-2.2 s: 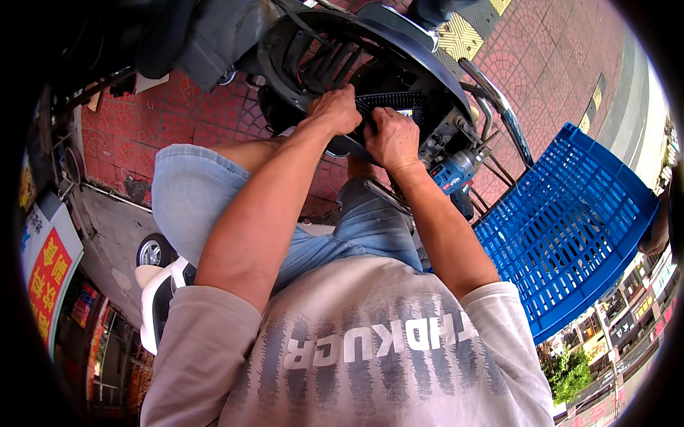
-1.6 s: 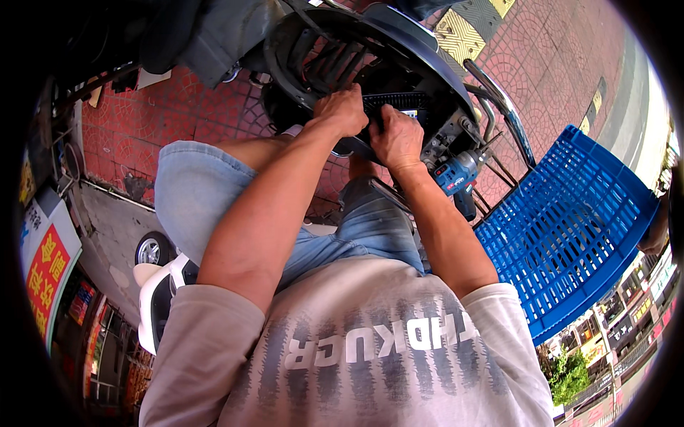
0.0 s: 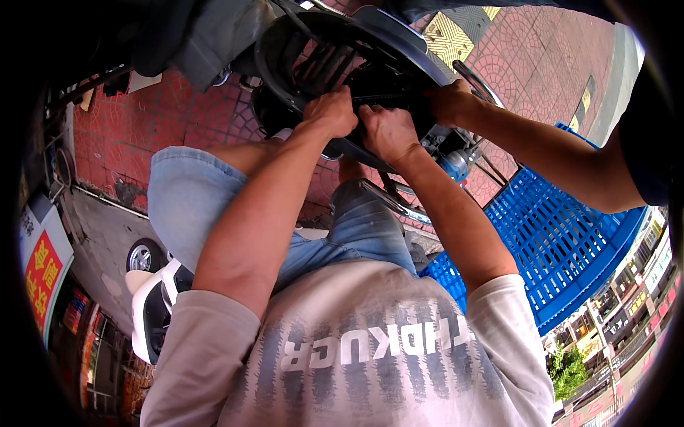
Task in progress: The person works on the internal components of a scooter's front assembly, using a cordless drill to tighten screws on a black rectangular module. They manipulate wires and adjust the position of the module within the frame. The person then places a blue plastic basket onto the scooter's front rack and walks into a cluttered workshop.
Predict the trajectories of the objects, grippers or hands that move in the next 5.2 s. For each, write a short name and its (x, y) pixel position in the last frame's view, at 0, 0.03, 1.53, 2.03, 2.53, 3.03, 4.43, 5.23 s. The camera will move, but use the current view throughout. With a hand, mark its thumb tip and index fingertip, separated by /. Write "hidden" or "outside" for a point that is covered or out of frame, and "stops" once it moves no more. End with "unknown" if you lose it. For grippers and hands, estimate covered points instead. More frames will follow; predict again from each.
blue cordless drill: (454, 167) (454, 167) (452, 170) (387, 165) (397, 157) (385, 162) (378, 153) (378, 161)
left hand: (345, 116)/(342, 99) (345, 116)/(342, 99) (349, 120)/(343, 98) (349, 118)/(345, 97) (350, 119)/(344, 91) (352, 120)/(343, 99) (353, 125)/(347, 112) (353, 124)/(348, 111)
right hand: (365, 125)/(369, 119) (366, 125)/(368, 119) (435, 183)/(448, 172) (395, 184)/(405, 172) (398, 176)/(406, 168) (401, 177)/(407, 154) (397, 173)/(400, 152) (394, 175)/(402, 161)

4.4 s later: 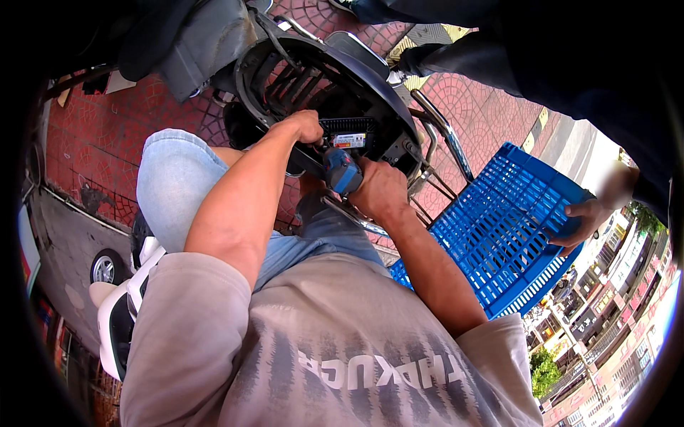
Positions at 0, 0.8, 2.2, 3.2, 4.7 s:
blue cordless drill: (342, 172) (345, 178) (385, 170) (385, 160) (379, 162)
left hand: (317, 144)/(312, 131) (317, 143)/(312, 130) (331, 108)/(337, 112) (335, 108)/(344, 109) (325, 132)/(326, 123)

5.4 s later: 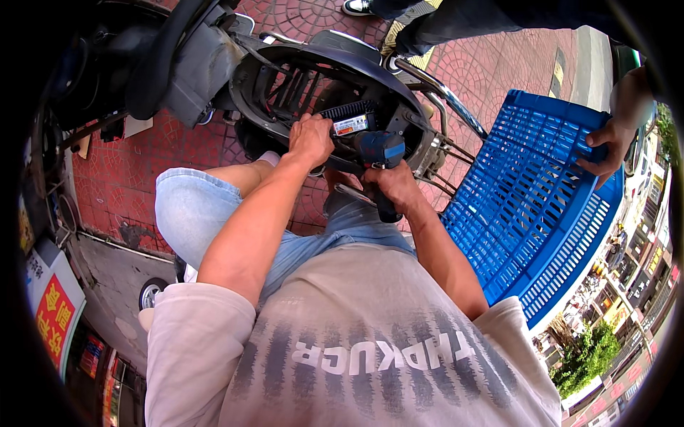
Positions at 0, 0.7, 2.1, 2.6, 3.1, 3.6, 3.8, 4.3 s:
blue cordless drill: (381, 151) (369, 151) (366, 156) (367, 157) (365, 154) (362, 159) (357, 158) (363, 157)
left hand: (324, 137)/(328, 128) (321, 133)/(318, 125) (323, 134)/(306, 116) (320, 130)/(311, 120) (320, 129)/(319, 121) (321, 138)/(327, 131) (321, 138)/(329, 131) (304, 115)/(307, 107)

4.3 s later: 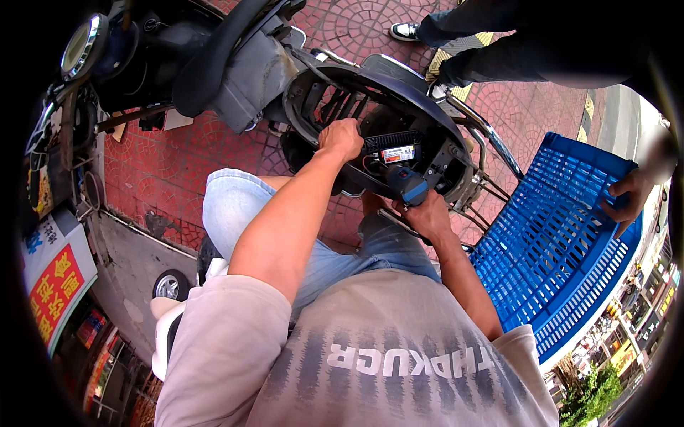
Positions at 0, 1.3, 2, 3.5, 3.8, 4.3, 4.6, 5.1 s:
black cable with ring terminals: (332, 83) (341, 94) (345, 97) (345, 98) (343, 98) (344, 100) (342, 102) (340, 105)
left hand: (353, 138)/(355, 130) (340, 155)/(339, 152) (345, 153)/(342, 154) (343, 164)/(340, 162) (342, 157)/(343, 155) (350, 160)/(343, 157) (354, 162)/(352, 161) (355, 166)/(351, 162)

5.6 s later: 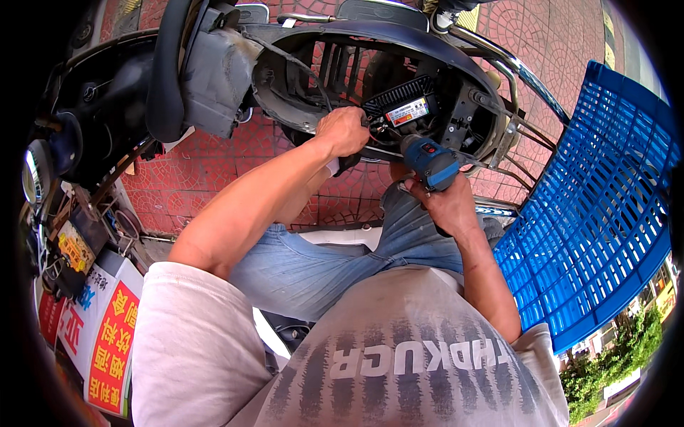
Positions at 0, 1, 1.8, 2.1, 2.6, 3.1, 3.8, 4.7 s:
blue cordless drill: (430, 163) (426, 158) (432, 157) (424, 166) (427, 151) (416, 166) (374, 195) (374, 195)
left hand: (362, 130)/(358, 124) (379, 130)/(367, 130) (374, 134)/(374, 132) (372, 130)/(365, 129) (372, 122)/(362, 122) (383, 130)/(367, 126) (385, 128)/(369, 124) (381, 126)/(371, 123)
right hand: (410, 186)/(417, 175) (414, 182)/(425, 173) (417, 181)/(427, 166) (411, 188)/(425, 174) (412, 175)/(422, 165) (410, 196)/(424, 157) (407, 143)/(399, 135) (398, 144)/(400, 122)

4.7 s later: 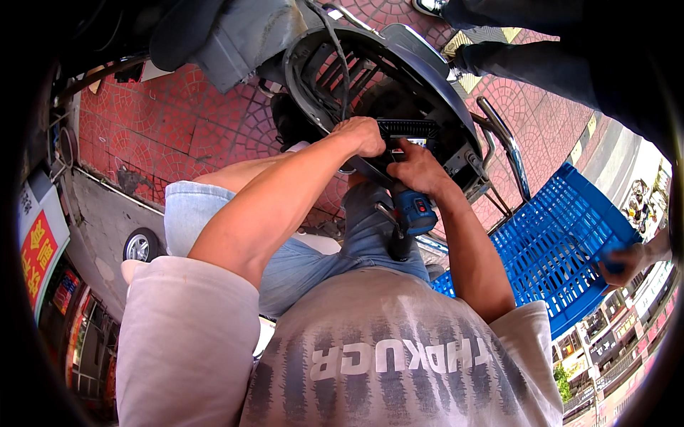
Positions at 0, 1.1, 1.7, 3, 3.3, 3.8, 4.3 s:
left hand: (375, 145)/(364, 139) (369, 148)/(369, 143) (372, 142)/(367, 137) (373, 141)/(361, 139) (373, 142)/(363, 141) (363, 143)/(363, 135) (354, 139)/(353, 134)

